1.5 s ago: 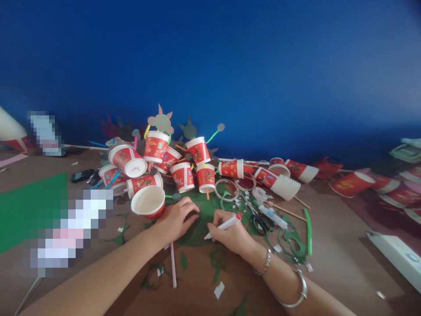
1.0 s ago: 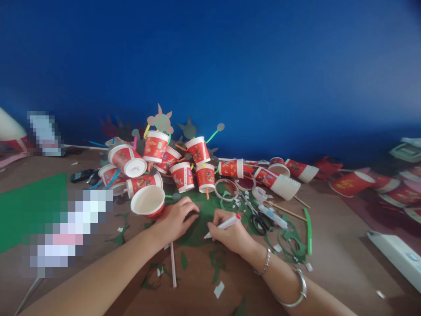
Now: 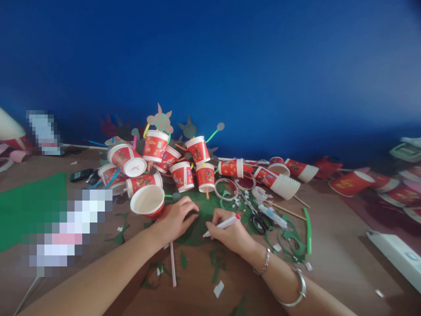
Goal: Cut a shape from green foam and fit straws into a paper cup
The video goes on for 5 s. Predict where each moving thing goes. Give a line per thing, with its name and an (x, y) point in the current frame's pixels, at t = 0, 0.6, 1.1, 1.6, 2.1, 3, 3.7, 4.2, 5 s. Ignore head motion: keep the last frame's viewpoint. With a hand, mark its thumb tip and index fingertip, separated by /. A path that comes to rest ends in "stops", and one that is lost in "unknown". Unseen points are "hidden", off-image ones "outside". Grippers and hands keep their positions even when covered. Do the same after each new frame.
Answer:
white marker with red end: (222, 226) (222, 227) (230, 214) (230, 217) (229, 216) (226, 218) stops
right hand: (209, 224)/(217, 230) (210, 224)/(217, 230) (216, 207)/(224, 218) (212, 213)/(221, 220) (213, 211)/(221, 217) (211, 214)/(218, 221) stops

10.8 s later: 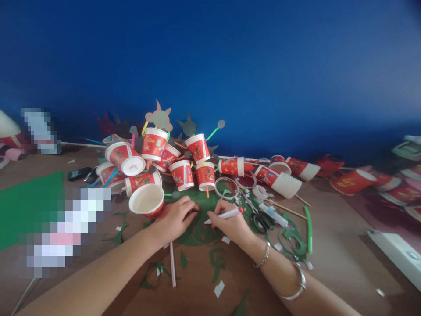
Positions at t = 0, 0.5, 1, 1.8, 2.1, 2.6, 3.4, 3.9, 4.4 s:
white marker with red end: (224, 216) (226, 215) (226, 215) (229, 212) (219, 220) stops
right hand: (210, 212)/(218, 219) (211, 212)/(219, 218) (212, 211)/(219, 218) (215, 204)/(223, 214) (203, 216)/(211, 221) (202, 219)/(211, 225) stops

